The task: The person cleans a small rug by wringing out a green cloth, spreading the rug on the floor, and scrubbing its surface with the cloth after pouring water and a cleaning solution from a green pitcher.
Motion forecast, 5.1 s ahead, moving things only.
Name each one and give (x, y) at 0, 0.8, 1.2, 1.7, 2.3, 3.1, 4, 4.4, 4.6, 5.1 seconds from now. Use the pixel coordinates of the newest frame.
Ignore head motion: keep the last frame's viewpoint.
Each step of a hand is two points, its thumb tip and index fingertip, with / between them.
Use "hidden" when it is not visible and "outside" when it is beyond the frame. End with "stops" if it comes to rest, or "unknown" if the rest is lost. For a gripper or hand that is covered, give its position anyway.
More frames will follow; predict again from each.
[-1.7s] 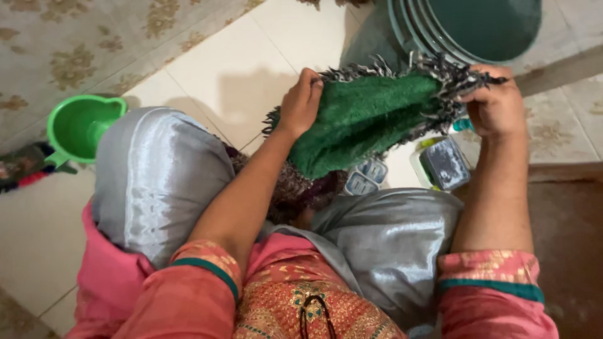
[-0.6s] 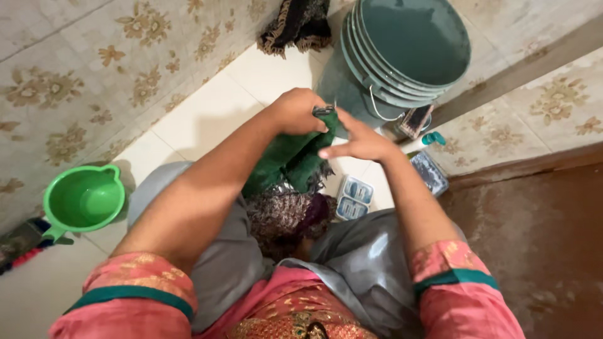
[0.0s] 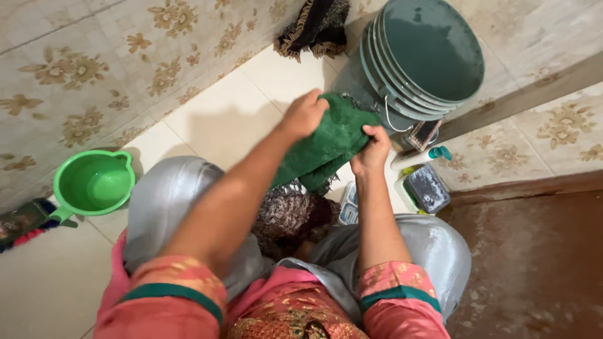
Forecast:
green fringed cloth: (327, 139) (324, 160) (333, 153) (336, 160) (314, 151) (307, 155) (315, 162) stops
left hand: (326, 100)/(322, 95) (319, 123)/(329, 133) (320, 122)/(331, 130) (322, 123)/(331, 127) (305, 103)/(314, 124) (296, 103)/(306, 123) (305, 109)/(316, 128) (299, 108)/(312, 128) (305, 109)/(316, 130) (306, 112)/(316, 125)
right hand: (366, 128)/(360, 118) (338, 127)/(340, 149) (354, 125)/(354, 139) (363, 115)/(358, 142) (339, 123)/(328, 149) (322, 118)/(315, 146) (328, 102)/(322, 133) (324, 109)/(316, 138) (329, 106)/(321, 134) (326, 110)/(318, 137)

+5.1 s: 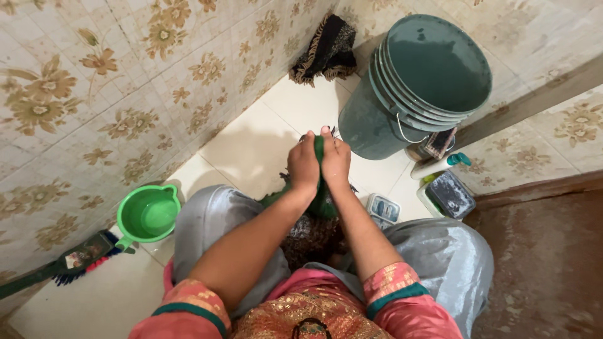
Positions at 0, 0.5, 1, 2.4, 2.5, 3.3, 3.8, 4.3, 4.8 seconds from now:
left hand: (307, 134)/(318, 144) (300, 129)/(309, 146) (297, 127)/(306, 145) (306, 139)/(316, 152) (300, 135)/(311, 149) (301, 135)/(310, 153) (302, 133)/(309, 154) (301, 136)/(309, 158) (305, 138)/(313, 159)
right hand: (326, 130)/(323, 154) (315, 141)/(312, 163) (312, 146)/(312, 168) (323, 133)/(320, 158) (318, 141)/(314, 163) (317, 150)/(315, 176) (336, 154)/(324, 177) (343, 149)/(327, 170) (344, 148)/(324, 165)

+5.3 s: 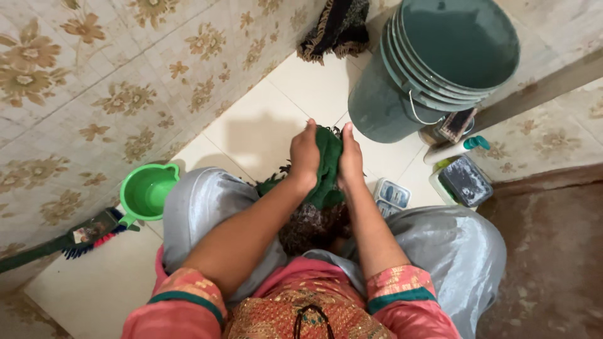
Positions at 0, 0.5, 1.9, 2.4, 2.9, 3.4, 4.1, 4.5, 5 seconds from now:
green fringed cloth: (326, 169) (310, 161) (318, 181) (325, 167) (313, 184) (324, 179) (320, 160) (326, 162) (311, 173)
left hand: (311, 120)/(323, 135) (289, 102)/(299, 115) (330, 162)/(328, 133) (337, 144)/(331, 131) (311, 107)/(312, 122) (339, 177)/(330, 158) (316, 111)/(308, 114) (309, 120)/(317, 141) (301, 140)/(309, 151)
right hand: (352, 127)/(331, 136) (322, 192)/(312, 157) (343, 173)/(344, 161) (338, 169)/(344, 147) (341, 129)/(346, 156) (377, 120)/(373, 146) (342, 135)/(330, 137) (345, 132)/(335, 144) (314, 144)/(319, 154)

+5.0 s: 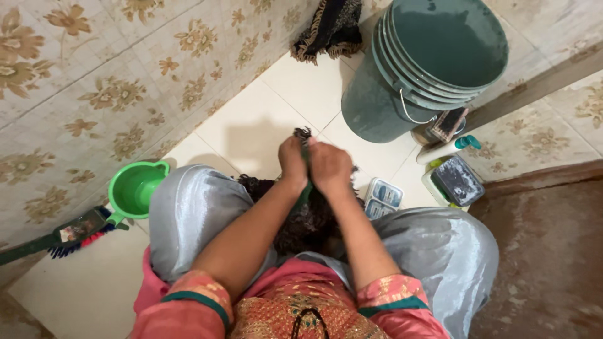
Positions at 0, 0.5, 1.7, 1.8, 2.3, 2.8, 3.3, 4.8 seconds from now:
green fringed cloth: (306, 171) (314, 166) (310, 167) (301, 167) (305, 167) (319, 171) stops
left hand: (296, 139)/(304, 149) (303, 144)/(311, 152) (304, 144)/(311, 138) (297, 135)/(301, 138) (299, 142)/(305, 135) (309, 145)/(311, 145) (313, 148)/(316, 148) (312, 156)/(314, 158)
right hand: (309, 143)/(314, 152) (323, 134)/(327, 151) (320, 142)/(323, 157) (308, 147)/(313, 163) (315, 143)/(318, 158) (330, 138)/(331, 157) (333, 137)/(330, 151) (334, 135)/(332, 154)

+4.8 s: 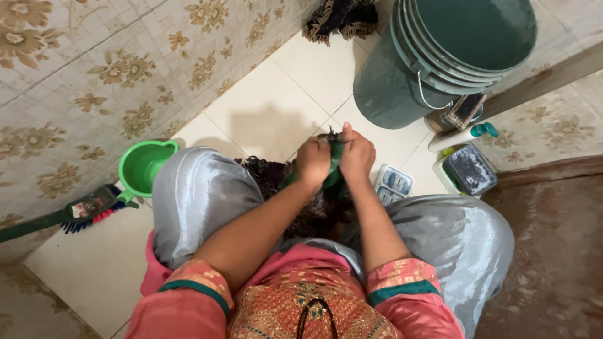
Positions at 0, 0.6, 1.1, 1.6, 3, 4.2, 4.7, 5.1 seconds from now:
green fringed cloth: (332, 162) (335, 163) (333, 162) (331, 163) (331, 157) (328, 147) (325, 162) (324, 157)
left hand: (322, 145)/(324, 147) (324, 142)/(324, 147) (318, 151)/(320, 151) (320, 145)/(322, 142) (314, 114)/(320, 114) (294, 112)/(286, 119) (324, 175)/(323, 122) (336, 146)/(328, 127)
right hand: (347, 125)/(344, 144) (347, 126)/(346, 146) (346, 128)/(343, 147) (344, 127)/(341, 143) (350, 138)/(344, 140) (382, 129)/(394, 124) (349, 158)/(352, 141) (349, 155)/(355, 125)

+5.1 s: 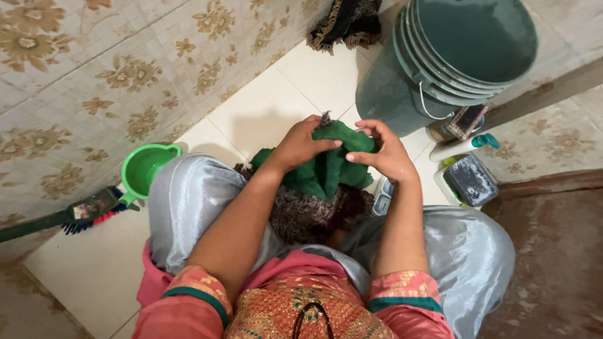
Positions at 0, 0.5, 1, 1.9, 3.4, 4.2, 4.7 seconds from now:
green fringed cloth: (327, 160) (320, 162) (313, 166) (319, 168) (328, 171) stops
left hand: (339, 149)/(332, 131) (319, 117)/(325, 133) (307, 121)/(314, 127) (316, 130)/(321, 143) (323, 132)/(323, 140) (323, 136)/(327, 147) (323, 137)/(328, 149)
right hand: (352, 158)/(358, 130) (331, 134)/(333, 151) (319, 137)/(323, 156) (326, 137)/(326, 152) (336, 138)/(336, 158) stops

